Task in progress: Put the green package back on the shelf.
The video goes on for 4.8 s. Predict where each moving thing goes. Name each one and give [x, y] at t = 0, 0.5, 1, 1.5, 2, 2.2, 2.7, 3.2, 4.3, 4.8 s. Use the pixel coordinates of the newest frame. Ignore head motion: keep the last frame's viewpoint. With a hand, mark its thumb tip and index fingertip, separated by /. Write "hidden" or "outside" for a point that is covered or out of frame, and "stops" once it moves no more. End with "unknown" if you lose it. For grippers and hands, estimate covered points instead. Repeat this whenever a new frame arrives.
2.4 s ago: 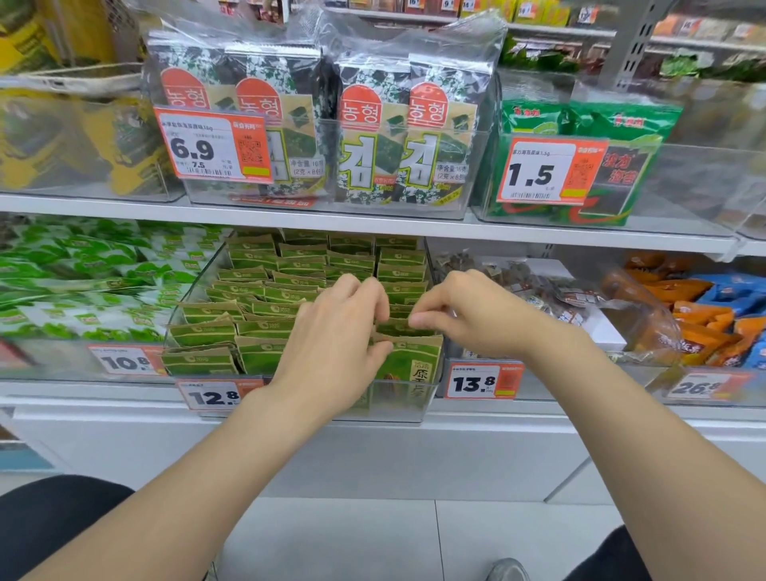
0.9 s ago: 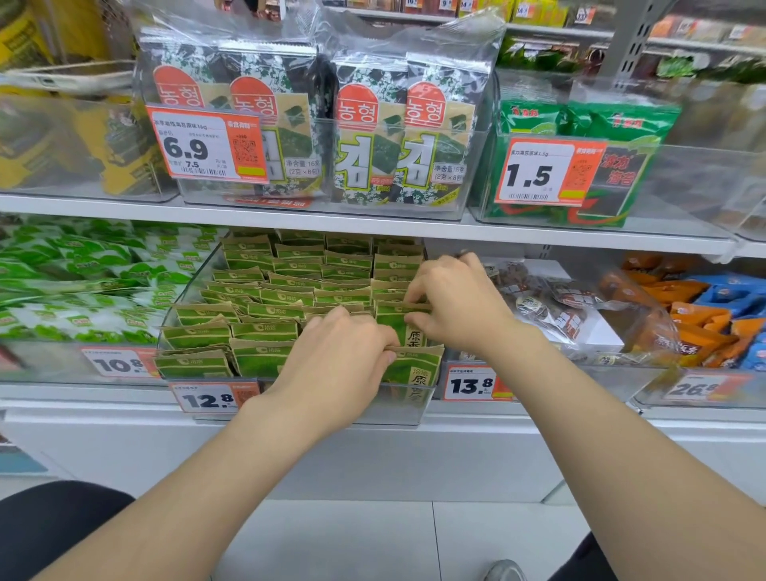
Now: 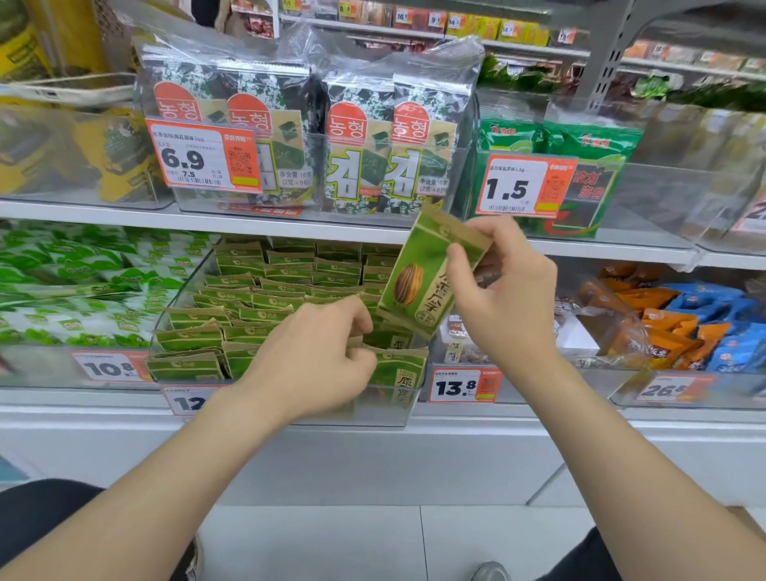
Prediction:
green sunflower seed packet: [431, 271] [429, 306] [408, 312] [395, 298] [403, 244] [399, 251] [416, 258] [379, 300] [414, 328] [384, 298]
left hand: [357, 349]/[371, 329] [410, 279]/[416, 257] [419, 262]/[403, 263] [387, 244]/[390, 259] [415, 292]/[388, 271] [404, 305]/[378, 283] [399, 291]/[388, 279] [358, 254]/[377, 260] [399, 288]/[401, 294] [363, 257]/[365, 271]
right hand: [458, 250]/[461, 242] [448, 241]/[446, 236] [423, 257]/[409, 272] [393, 285]/[396, 278] [411, 280]/[417, 292] [419, 280]/[412, 292] [430, 277]/[425, 281] [385, 339]/[397, 347] [408, 276]/[417, 290] [381, 330]/[409, 302]

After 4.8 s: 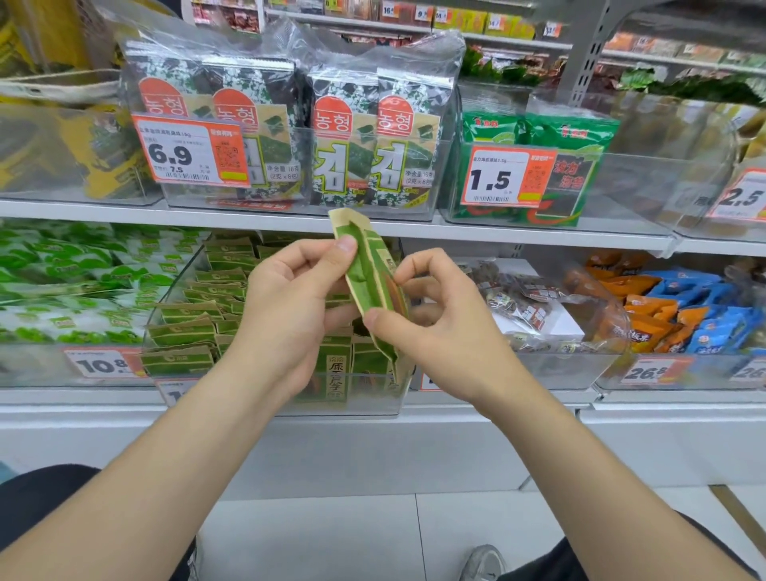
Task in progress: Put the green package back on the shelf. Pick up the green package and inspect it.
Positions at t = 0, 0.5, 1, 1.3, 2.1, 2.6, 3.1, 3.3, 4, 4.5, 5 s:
green sunflower seed packet: [371, 285] [385, 251] [412, 278] [423, 289] [405, 279] [374, 297] [409, 286] [402, 304] [407, 289] [425, 290] [371, 316]
left hand: [351, 248]/[353, 261] [388, 302]/[383, 254] [384, 310]/[411, 279] [381, 306]/[416, 291] [366, 358]/[371, 351] [373, 348]/[366, 343] [359, 353]/[372, 345] [356, 376]/[368, 364] [380, 344]/[351, 300] [371, 320]/[363, 309] [361, 285]/[357, 284]
right hand: [369, 317]/[396, 290] [394, 277]/[401, 309] [415, 270]/[463, 222] [423, 265]/[458, 220] [402, 274]/[443, 251] [375, 303]/[403, 281] [403, 285]/[411, 259] [394, 325]/[411, 291] [400, 304]/[420, 273] [423, 305]/[441, 275] [380, 303]/[357, 288]

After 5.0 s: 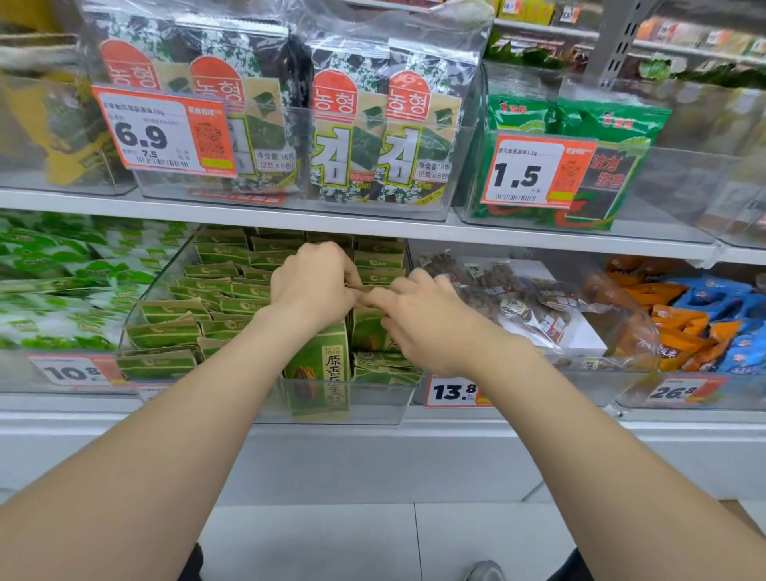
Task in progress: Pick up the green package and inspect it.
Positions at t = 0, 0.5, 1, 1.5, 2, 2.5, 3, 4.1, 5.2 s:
green sunflower seed packet: hidden hidden hidden hidden hidden [384, 304] [380, 293] [392, 291] [466, 336]
left hand: [364, 289]/[359, 287] [371, 295]/[359, 295] [368, 296]/[358, 297] [368, 293]/[358, 293] [366, 283]/[357, 277] [375, 277]/[367, 281] [351, 296]/[352, 294] [349, 297]/[356, 278] [359, 308]/[374, 334]
right hand: [384, 312]/[359, 293] [396, 377]/[388, 316] [384, 360]/[383, 355] [367, 372]/[377, 354] [381, 326]/[370, 327] [398, 291]/[399, 275] [396, 282]/[393, 276] [418, 278]/[419, 280] [494, 261]/[482, 289]

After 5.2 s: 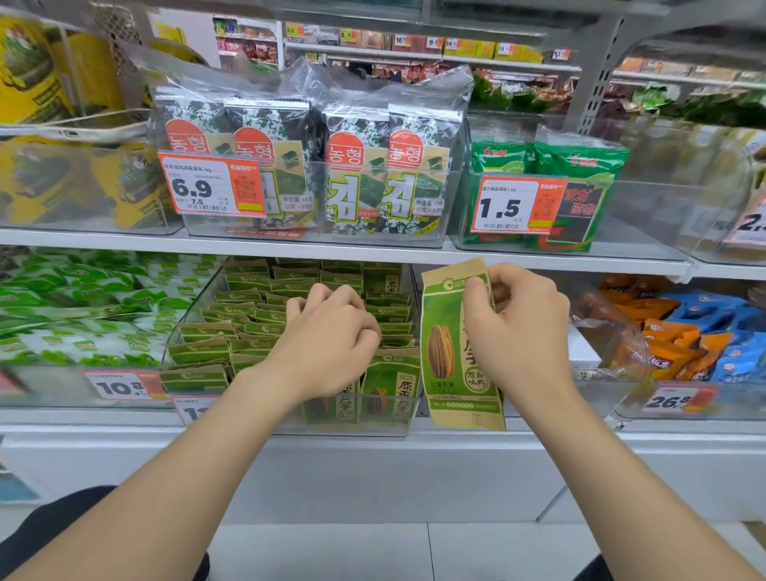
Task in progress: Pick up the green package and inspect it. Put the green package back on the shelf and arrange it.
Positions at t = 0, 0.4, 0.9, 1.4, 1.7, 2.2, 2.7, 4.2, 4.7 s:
green sunflower seed packet: [460, 345] [411, 332] [392, 326] [368, 286] [394, 235] [402, 245] [385, 256] [388, 308] [405, 251]
left hand: [368, 325]/[381, 348] [409, 294]/[416, 286] [392, 284]/[402, 291] [357, 243]/[365, 249] [403, 284]/[379, 267] [392, 308]/[380, 271] [372, 272]/[366, 260] [369, 270]/[375, 271] [400, 316]/[386, 261]
right hand: [480, 281]/[471, 305] [440, 266]/[423, 273] [421, 275]/[402, 287] [371, 344]/[384, 303] [411, 282]/[411, 300] [416, 272]/[413, 305] [390, 317]/[393, 308] [381, 318]/[406, 300] [406, 297]/[405, 310]

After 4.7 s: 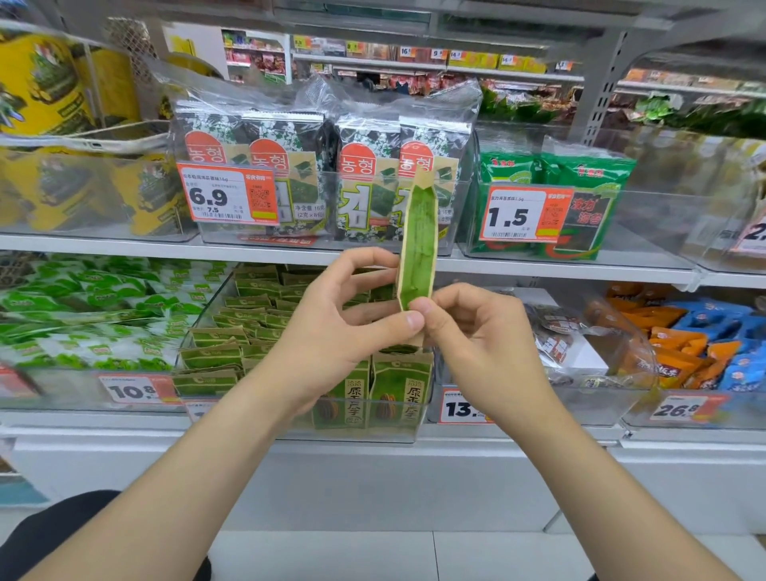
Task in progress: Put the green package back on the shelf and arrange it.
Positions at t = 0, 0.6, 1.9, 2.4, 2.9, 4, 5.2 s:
green sunflower seed packet: [416, 259] [424, 276] [431, 313] [431, 303] [435, 299] [395, 332] [397, 343]
left hand: [412, 322]/[397, 269] [413, 347]/[416, 288] [389, 356]/[378, 355] [384, 325]/[383, 328] [395, 351]/[393, 346] [388, 321]/[386, 306] [380, 323]/[381, 339]
right hand: [417, 304]/[416, 317] [422, 302]/[431, 323] [432, 295]/[426, 288] [439, 280]/[435, 278] [448, 275]/[445, 272] [400, 368]/[402, 336] [409, 312]/[398, 314]

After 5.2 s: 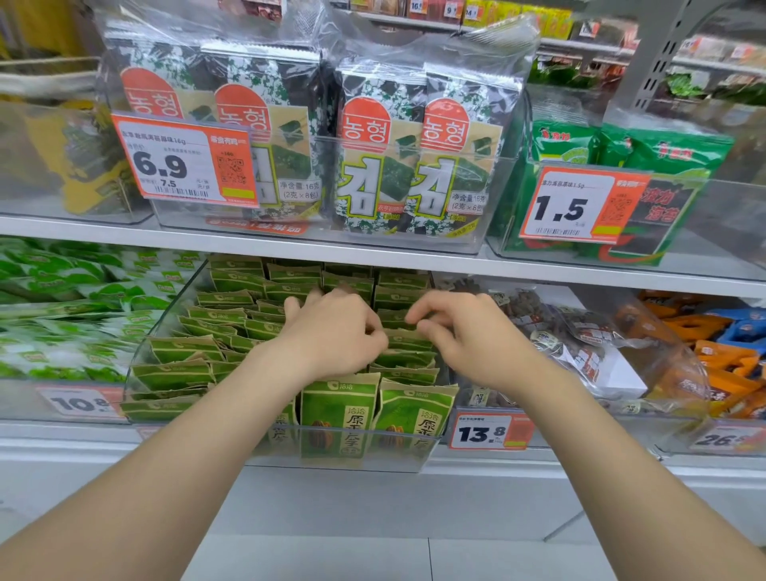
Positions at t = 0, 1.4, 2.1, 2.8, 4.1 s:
green sunflower seed packet: hidden [396, 316] [411, 318] [395, 317] [404, 243]
left hand: [385, 331]/[385, 349] [412, 383]/[400, 370] [397, 356]/[393, 357] [394, 258]/[387, 269] [404, 271]/[389, 279]
right hand: [420, 318]/[406, 320] [420, 310]/[411, 279] [441, 293]/[433, 281] [430, 240]/[409, 295] [399, 286]/[429, 316]

